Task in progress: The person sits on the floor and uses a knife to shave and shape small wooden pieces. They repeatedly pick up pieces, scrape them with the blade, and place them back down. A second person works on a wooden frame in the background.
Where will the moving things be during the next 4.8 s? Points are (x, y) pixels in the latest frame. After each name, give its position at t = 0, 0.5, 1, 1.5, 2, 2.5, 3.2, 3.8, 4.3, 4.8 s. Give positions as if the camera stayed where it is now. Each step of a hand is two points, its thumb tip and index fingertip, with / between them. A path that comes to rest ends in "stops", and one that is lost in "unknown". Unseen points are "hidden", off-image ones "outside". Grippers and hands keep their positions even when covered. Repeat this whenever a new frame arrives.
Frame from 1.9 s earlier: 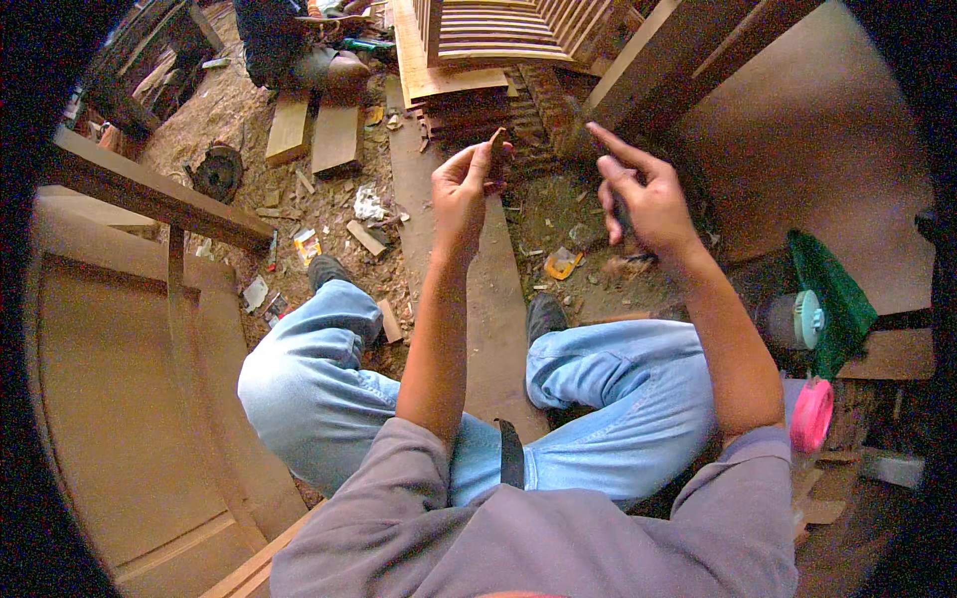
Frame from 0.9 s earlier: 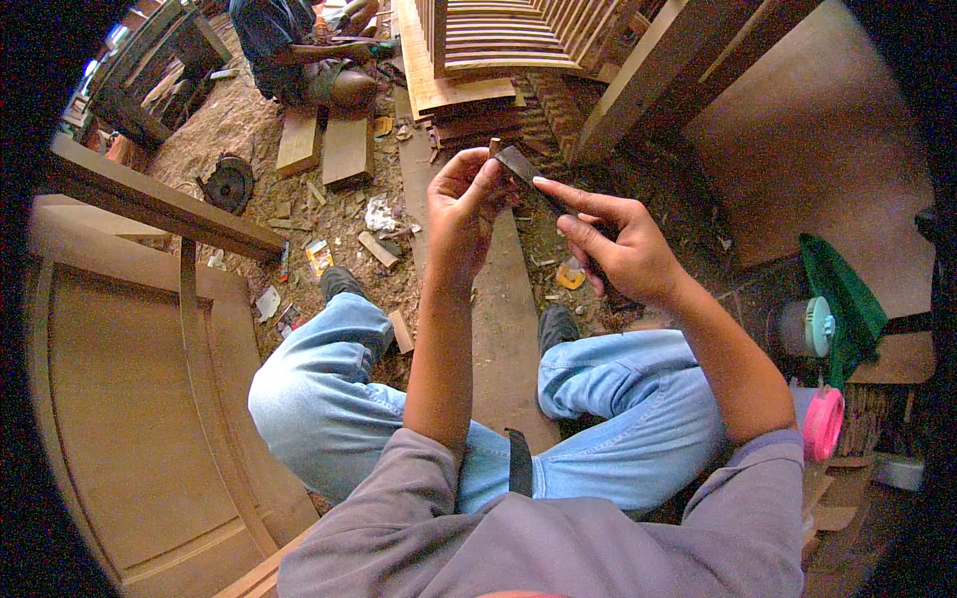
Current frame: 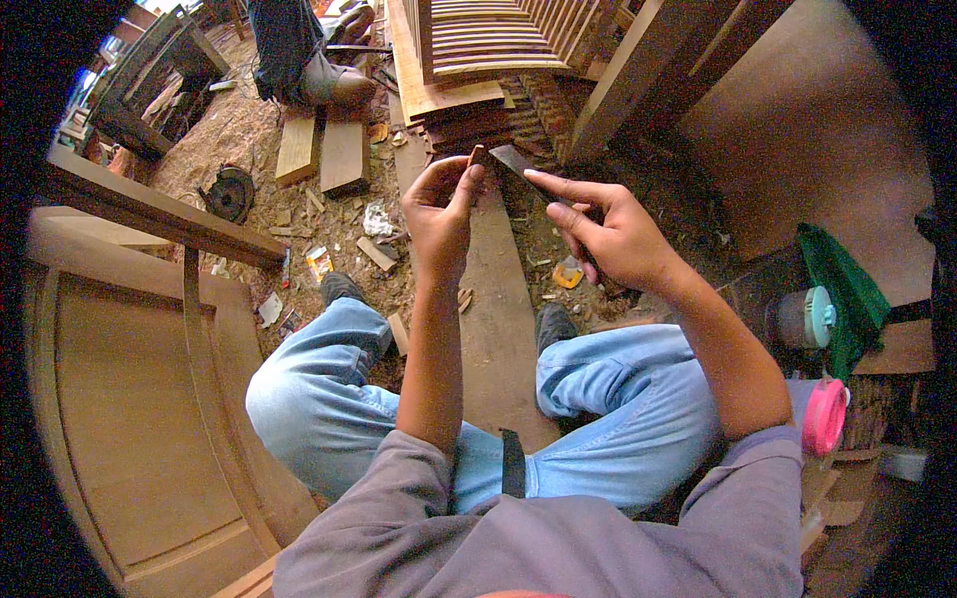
wood-handled chisel: (555, 202) (547, 212) (638, 184) (546, 209) (548, 214) (567, 205) (626, 177) (608, 188) stops
small wooden peg: (477, 157) (482, 162) (532, 182) (474, 159) (492, 163) (509, 185) (458, 262) (443, 301) hidden hidden
left hand: (480, 168)/(476, 160) (485, 175)/(484, 168) (533, 195)/(530, 189) (474, 170)/(471, 160) (485, 176)/(485, 162) (508, 197)/(512, 185) (459, 266)/(455, 263) (450, 305)/(438, 302) (454, 317)/(445, 308) (457, 311)/(443, 316)
right hand: (553, 214)/(529, 177) (550, 227)/(526, 193) (633, 129)/(623, 102) (545, 220)/(521, 187) (540, 214)/(521, 187) (584, 150)/(575, 145) (611, 178)/(608, 144) (591, 195)/(585, 164) stops

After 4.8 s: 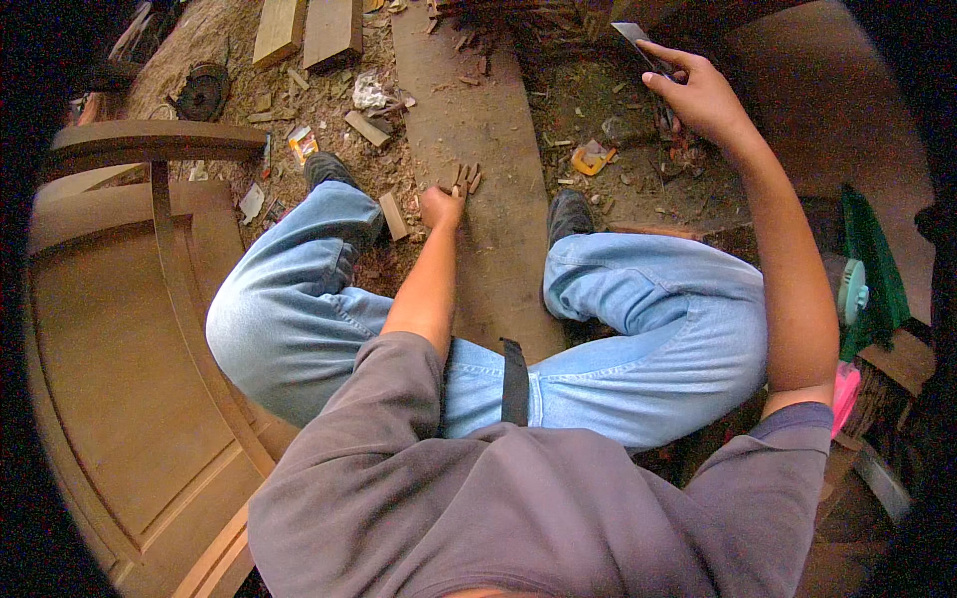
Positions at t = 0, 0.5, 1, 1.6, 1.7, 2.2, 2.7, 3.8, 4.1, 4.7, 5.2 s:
wood-handled chisel: (664, 78) (647, 80) (698, 29) (634, 65) (618, 78) (587, 77) (632, 67) (595, 76) (589, 79) (624, 53) (591, 78)
small wooden peg: (456, 190) (490, 85) (551, 20) outside outside outside (496, 3) (480, 13) (488, 14) (484, 7) (492, 1)
left hand: (459, 189)/(443, 195) (492, 91)/(485, 84) (564, 36)/(556, 14) (526, 17)/(518, 2) (502, 12)/outside (503, 15)/outside (500, 18)/(498, 9) (460, 22)/(479, 9) (472, 19)/(489, 10) (482, 19)/(487, 7) (494, 17)/(490, 0)
right hand: (645, 76)/(638, 42) (630, 83)/(625, 32) (771, 58)/outside (635, 89)/(602, 11) (618, 104)/(581, 28) (580, 82)/(560, 32) (629, 71)/(607, 17) (595, 88)/(558, 36) (588, 84)/(556, 43) (620, 58)/(590, 11) (586, 95)/(550, 43)

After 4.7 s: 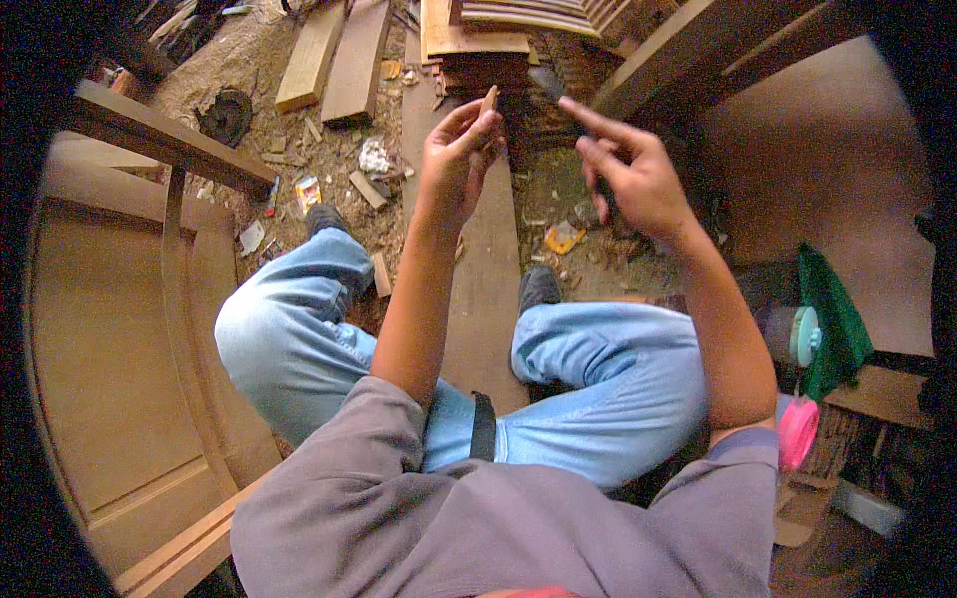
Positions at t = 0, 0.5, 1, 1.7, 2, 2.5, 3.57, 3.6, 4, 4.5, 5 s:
wood-handled chisel: (588, 147) (561, 166) (659, 153) (561, 164) (558, 163) (635, 146) (560, 163) (559, 161) (698, 105) (582, 155) (604, 152)
small wooden peg: (489, 102) (495, 98) (521, 118) (491, 106) (488, 105) (492, 99) (506, 99) (507, 101) (524, 117) (488, 97) (448, 176)
left hand: (486, 112)/(490, 101) (496, 112)/(494, 97) (526, 129)/(522, 120) (479, 110)/(489, 106) (476, 114)/(485, 108) (487, 109)/(490, 100) (504, 118)/(502, 103) (504, 117)/(502, 103) (513, 125)/(514, 118) (482, 104)/(496, 101) (451, 182)/(445, 184)
right hand: (584, 151)/(567, 112) (556, 180)/(533, 138) (654, 116)/(651, 80) (561, 179)/(535, 136) (558, 181)/(533, 138) (629, 123)/(623, 86) (553, 167)/(538, 129) (552, 167)/(538, 131) (693, 87)/(701, 65) (581, 162)/(559, 122) (594, 163)/(578, 126)

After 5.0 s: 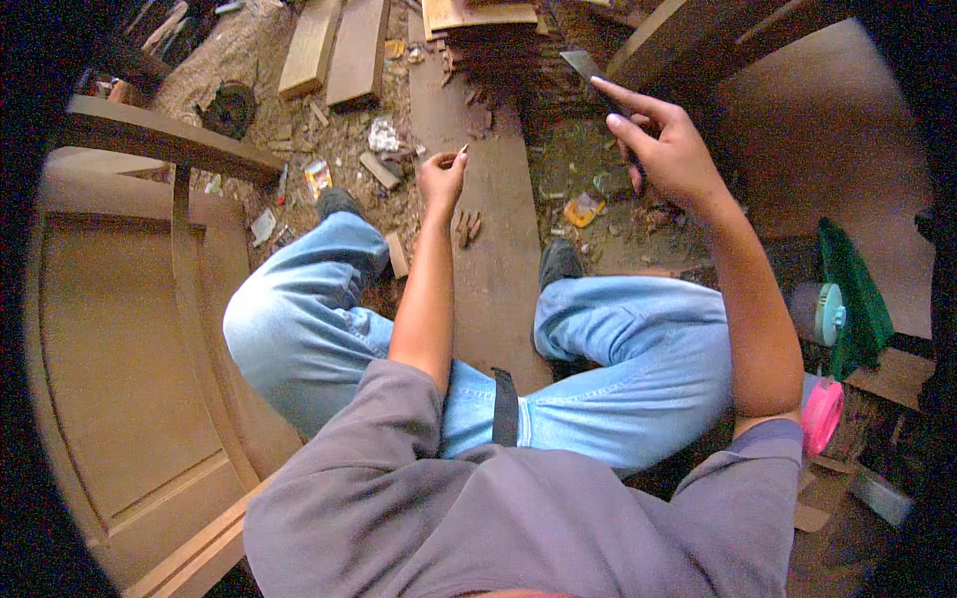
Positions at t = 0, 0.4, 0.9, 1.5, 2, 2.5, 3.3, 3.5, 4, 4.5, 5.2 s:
wood-handled chisel: (622, 117) (600, 230) (585, 249) (587, 235) (583, 223) (584, 229) (583, 234) (583, 234) (581, 238) (571, 221) (582, 128)
small wooden peg: (461, 151) (459, 226) (458, 222) hidden hidden hidden hidden hidden hidden hidden hidden
small wooden peg: hidden hidden hidden hidden hidden (480, 219) (484, 199) (485, 201) (492, 206) (495, 183) (512, 66)
left hand: (464, 157)/(458, 159) (459, 227)/(451, 226) (455, 222)/(446, 224) (475, 222)/(463, 225) (481, 228)/(468, 227) (491, 220)/(476, 221) (482, 207)/(478, 204) (484, 207)/(479, 203) (488, 215)/(487, 209) (498, 185)/(492, 186) (510, 79)/(511, 74)
right hand: (612, 127)/(594, 90) (606, 241)/(577, 217) (597, 269)/(572, 244) (600, 255)/(569, 238) (597, 247)/(568, 229) (600, 251)/(565, 233) (595, 256)/(571, 239) (594, 256)/(571, 240) (590, 262)/(568, 247) (576, 240)/(554, 211) (583, 148)/(559, 100)

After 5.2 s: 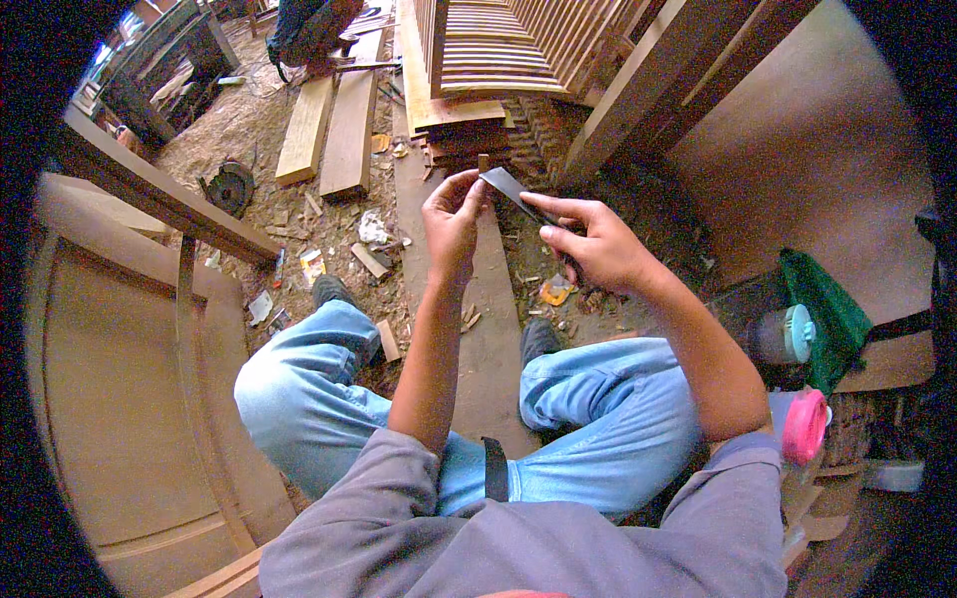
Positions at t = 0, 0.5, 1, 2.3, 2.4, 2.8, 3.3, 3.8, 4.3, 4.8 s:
wood-handled chisel: (541, 217) (552, 210) (716, 165) (711, 335) (711, 335) (712, 339) (716, 344) (720, 349) (730, 342) (723, 329)
small wooden peg: (483, 166) (477, 165) (574, 204) hidden hidden hidden (703, 305) hidden hidden hidden
left hand: (482, 178)/(483, 174) (474, 175)/(477, 166) (568, 208)/(574, 199) (647, 319)/(645, 307) (656, 323)/(652, 309) (661, 323)/(657, 306) (701, 304)/(693, 296) (650, 321)/(648, 309) (701, 322)/(689, 306) (432, 229)/(421, 218)
right hand: (543, 234)/(522, 195) (568, 253)/(528, 184) (741, 172)/(724, 140) (760, 297)/(727, 302) (754, 296)/(727, 303) (757, 306)/(731, 302) (767, 318)/(736, 321) (772, 322)/(740, 328) (764, 320)/(743, 320) (749, 290)/(728, 306)

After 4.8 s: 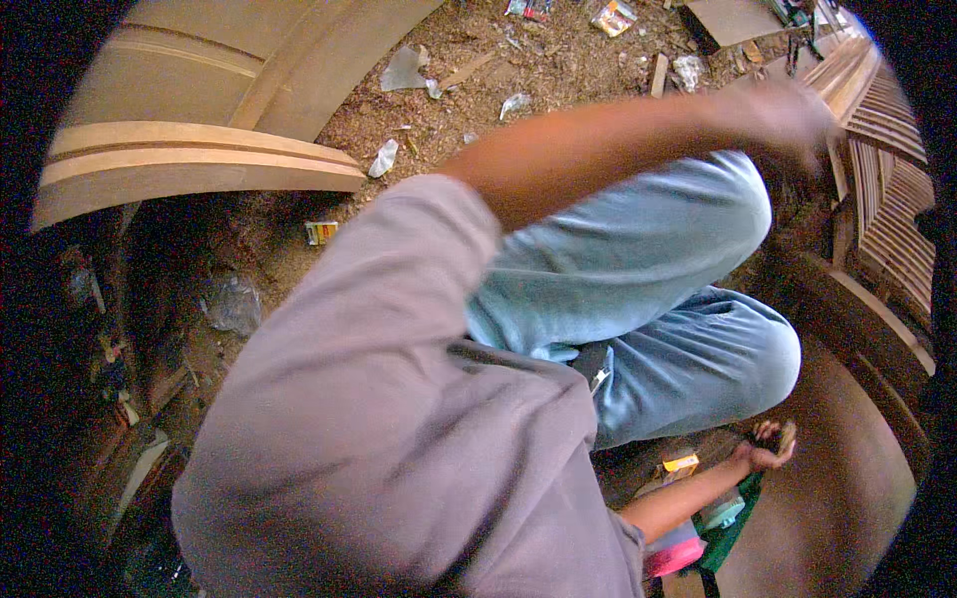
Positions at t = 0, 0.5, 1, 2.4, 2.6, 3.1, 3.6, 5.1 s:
wood-handled chisel: (763, 437) (844, 402) (847, 362) (871, 253) (844, 178) (739, 143) (711, 134) (707, 138)
flat rectangular wood piece: hidden hidden hidden (734, 47) (718, 83) (673, 136) (668, 140) (666, 144)
left hand: (808, 166)/(804, 146) (430, 183)/(423, 177) (505, 78)/(502, 66) (731, 48)/(733, 46) (710, 77)/(718, 71) (667, 134)/(673, 132) (661, 135)/(667, 133) (655, 137)/(665, 136)
right hand: (796, 445)/(780, 433) (878, 397)/(863, 380) (877, 369)/(886, 347) (902, 259)/(882, 238) (869, 171)/(849, 155) (764, 142)/(748, 137) (729, 124)/(721, 120) (710, 128)/(726, 134)

